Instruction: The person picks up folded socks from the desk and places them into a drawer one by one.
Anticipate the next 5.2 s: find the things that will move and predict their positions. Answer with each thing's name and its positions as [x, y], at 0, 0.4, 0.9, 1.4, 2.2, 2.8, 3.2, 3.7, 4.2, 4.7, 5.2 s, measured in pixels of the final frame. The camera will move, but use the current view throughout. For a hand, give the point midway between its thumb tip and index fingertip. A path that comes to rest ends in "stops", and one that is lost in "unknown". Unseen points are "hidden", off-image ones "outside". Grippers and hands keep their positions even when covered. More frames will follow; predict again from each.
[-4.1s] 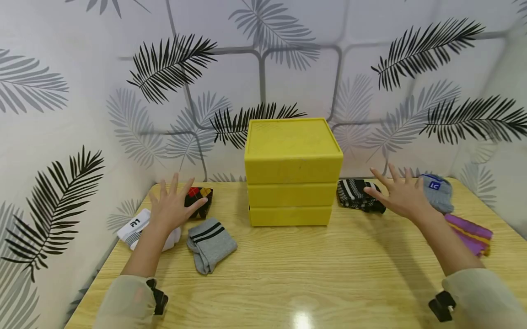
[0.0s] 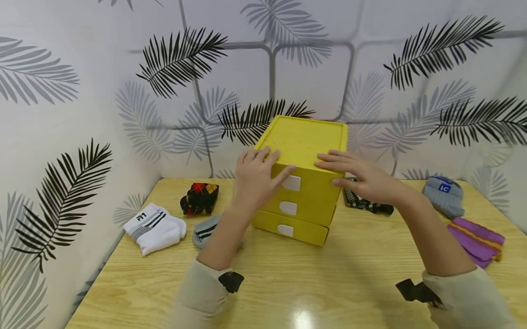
yellow drawer with white handle: [294, 184] [294, 184] [294, 184] [294, 184] [294, 184] [294, 184] [294, 184] [297, 172] [296, 175] [297, 185] [298, 194]
left hand: [285, 160] [284, 159] [291, 155] [292, 154] [277, 131] [275, 131] unknown
right hand: [318, 173] [310, 171] [311, 155] unknown

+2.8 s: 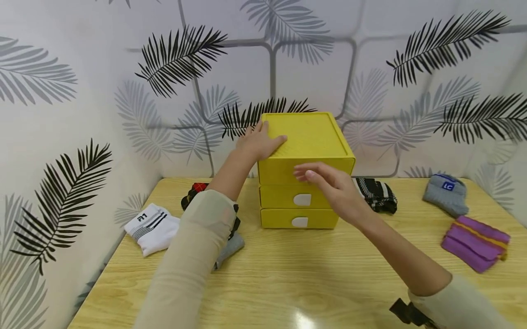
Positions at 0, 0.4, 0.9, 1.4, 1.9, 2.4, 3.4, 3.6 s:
yellow drawer with white handle: [303, 172] [303, 172] [305, 173] [306, 176] [307, 186] [309, 196] [313, 211] [314, 210]
right hand: [299, 171] [298, 174] [299, 169] [299, 172] [302, 183] [304, 197] [310, 222] [310, 223]

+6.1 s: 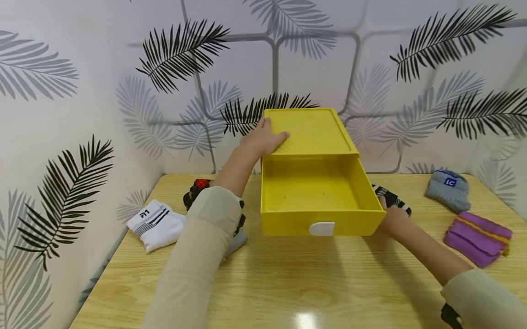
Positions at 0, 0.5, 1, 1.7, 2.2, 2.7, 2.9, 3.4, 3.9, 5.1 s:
black socks with white stripes: hidden [392, 213] [392, 219] [397, 224] [397, 217] [401, 194] [404, 185] [417, 158] [385, 163] [334, 188]

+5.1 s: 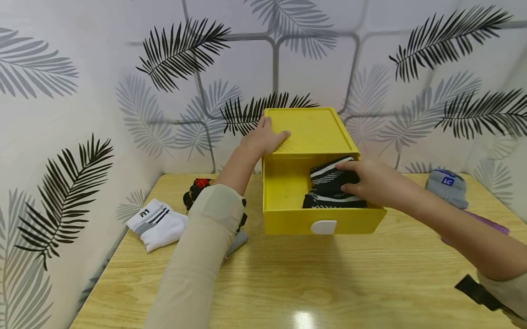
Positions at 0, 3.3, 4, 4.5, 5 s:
purple socks with orange stripe: [486, 225] hidden [448, 200] [432, 172] [402, 165]

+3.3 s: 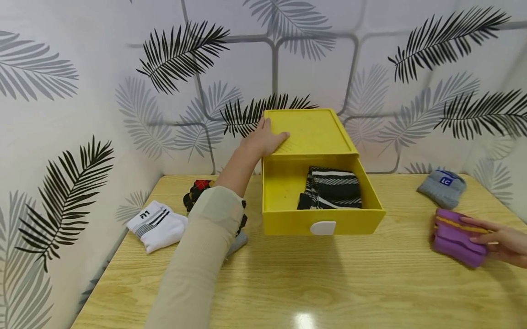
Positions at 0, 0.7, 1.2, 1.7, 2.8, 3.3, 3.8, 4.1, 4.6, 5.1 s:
purple socks with orange stripe: hidden [447, 200] [431, 173] [401, 165] [319, 184] [300, 186] [289, 189] stops

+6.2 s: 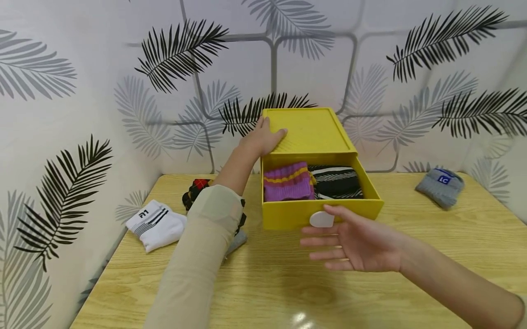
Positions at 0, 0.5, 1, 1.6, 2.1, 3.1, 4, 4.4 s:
yellow drawer with white handle: [321, 207] [316, 192] [312, 183] [308, 169] stops
yellow drawer with white handle: hidden hidden [298, 195] [298, 195] [298, 195] [305, 198] [310, 210] [311, 216]
right hand: [311, 215] [306, 197] [302, 185] [299, 170] [297, 186] [300, 198] [306, 220] [307, 227]

